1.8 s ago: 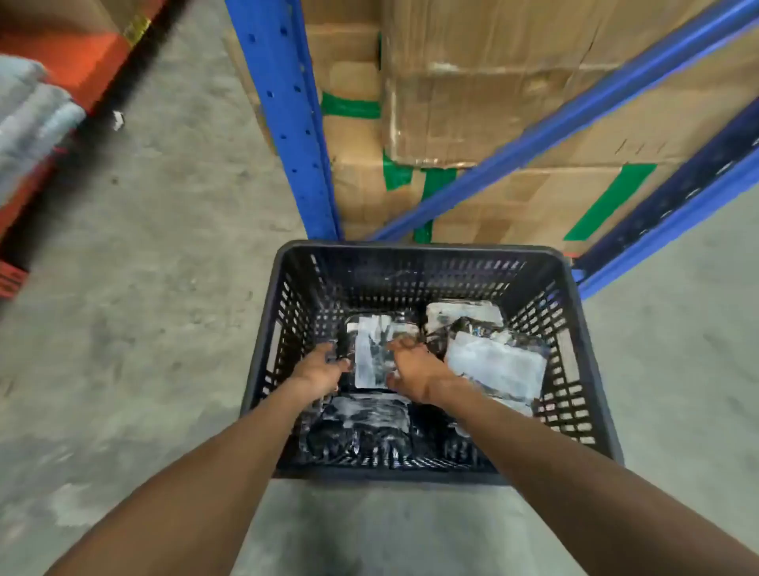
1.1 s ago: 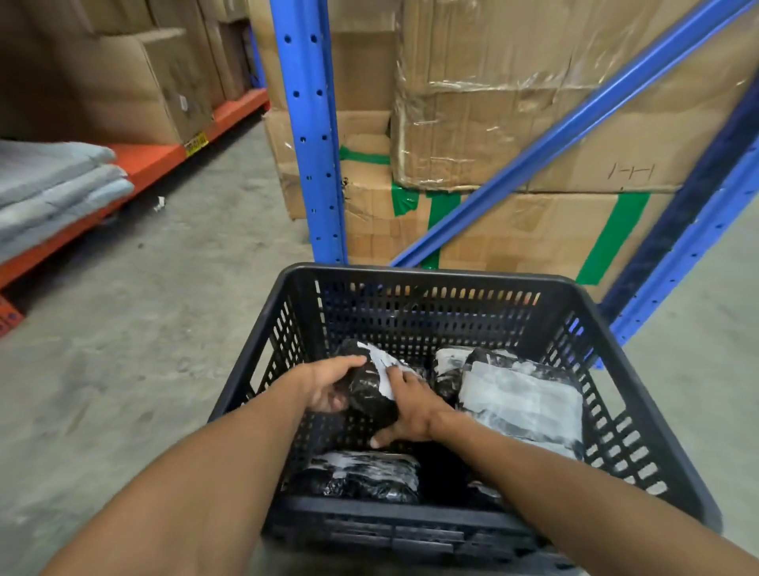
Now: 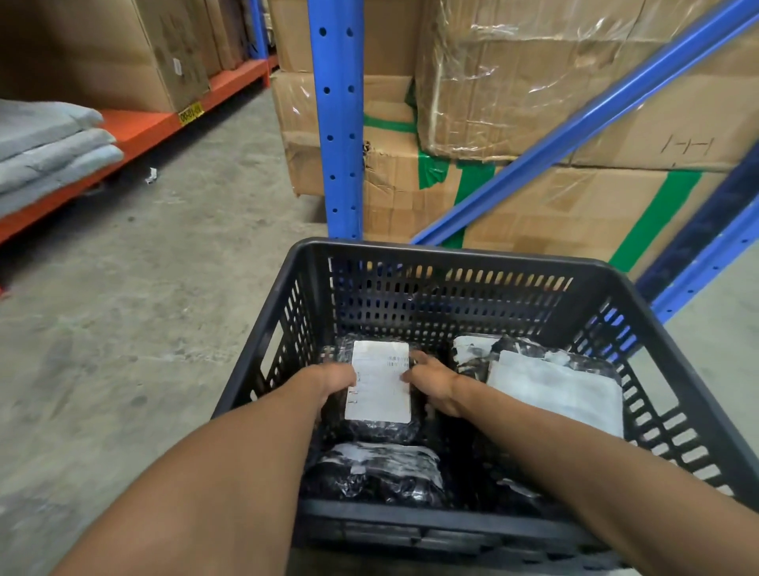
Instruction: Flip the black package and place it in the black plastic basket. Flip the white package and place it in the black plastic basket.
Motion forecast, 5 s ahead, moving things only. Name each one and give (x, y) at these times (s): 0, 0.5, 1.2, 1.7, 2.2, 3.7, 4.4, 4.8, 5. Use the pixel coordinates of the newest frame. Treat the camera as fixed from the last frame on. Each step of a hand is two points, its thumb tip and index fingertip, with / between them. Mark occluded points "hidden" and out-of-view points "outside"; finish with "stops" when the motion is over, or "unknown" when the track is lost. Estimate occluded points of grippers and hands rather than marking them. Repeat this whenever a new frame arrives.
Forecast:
black wrapped package with white label: (379, 390) (402, 474) stops
black wrapped package with white label: (377, 474) (385, 451) (399, 363) (379, 377) (410, 455) stops
large black package with broad white label: (554, 392) (554, 392) (554, 392) (554, 392) (554, 423) (430, 378) (383, 367) (406, 386) (406, 386)
black package with barcode label: (474, 354) (474, 354) (474, 354) (474, 354) (474, 354) (474, 354) (474, 354) (502, 378) (499, 377)
left hand: (350, 389)/(340, 387) (360, 430)/(356, 451) (374, 343)/(361, 358) (346, 377)/(341, 353) (470, 369)/(467, 369) (359, 280)/(382, 309) (366, 328)/(333, 320) (472, 318)/(456, 297) (499, 354)/(471, 336)
right hand: (401, 381)/(400, 359) (376, 441)/(385, 421) (423, 346)/(429, 349) (401, 401)/(407, 380) (512, 347)/(523, 324) (436, 316)/(444, 320) (407, 339)/(423, 350) (516, 375)/(524, 340) (539, 428)/(534, 363)

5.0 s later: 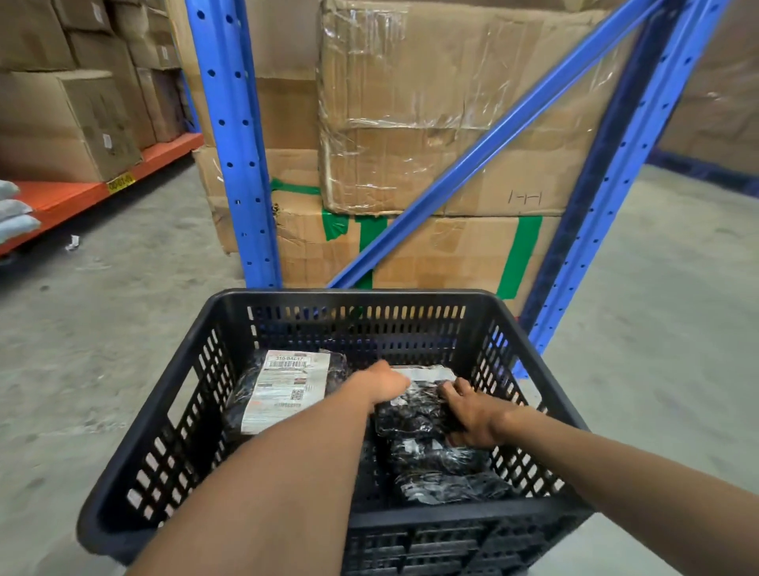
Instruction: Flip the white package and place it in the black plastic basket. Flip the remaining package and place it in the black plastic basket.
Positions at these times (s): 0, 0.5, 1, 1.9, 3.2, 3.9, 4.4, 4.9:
black package with barcode label: (415, 401) (432, 376) (373, 330) (292, 372) stops
small black package with white label: (436, 454) (436, 454) (436, 454) (436, 454) (449, 408) (428, 401) (424, 415) (438, 420)
black wrapped package with wide white label: (453, 487) (453, 487) (453, 487) (453, 487) (453, 487) (453, 487) (453, 487) (438, 483)
left hand: (406, 378)/(386, 366) (408, 338)/(399, 358) (322, 296)/(343, 324) (270, 336)/(249, 319) (399, 357)/(405, 377) (385, 412)/(381, 385) (398, 418)/(386, 397) (417, 477)/(390, 466)
right hand: (448, 442)/(442, 385) (445, 404)/(446, 364) (404, 329)/(400, 340) (330, 349)/(353, 373) (433, 420)/(453, 403) (445, 399)/(448, 409) (444, 412)/(433, 393) (459, 486)/(446, 481)

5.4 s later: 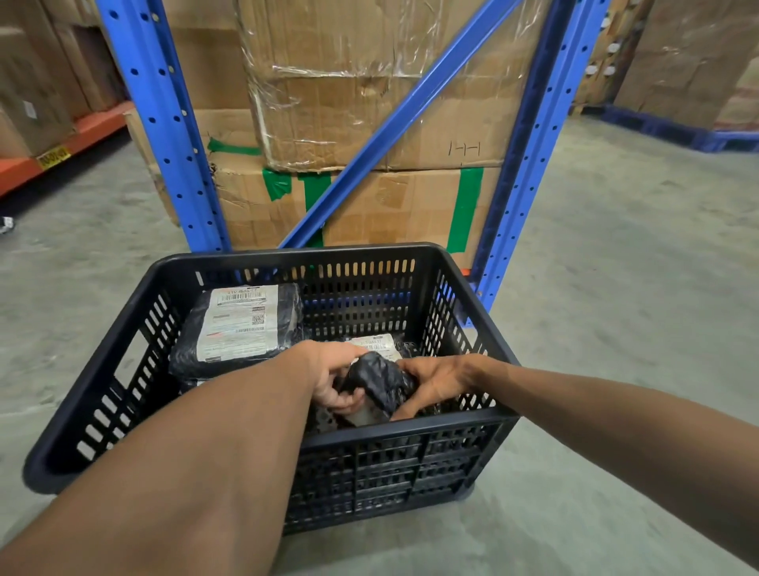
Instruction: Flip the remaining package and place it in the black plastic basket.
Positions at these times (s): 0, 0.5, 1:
black wrapped package with wide white label: (378, 385) (386, 324) (370, 340)
left hand: (379, 364)/(369, 387) (356, 303)/(359, 331) (343, 342)/(323, 328)
right hand: (398, 423)/(384, 385) (409, 302)/(399, 311) (396, 331)/(391, 325)

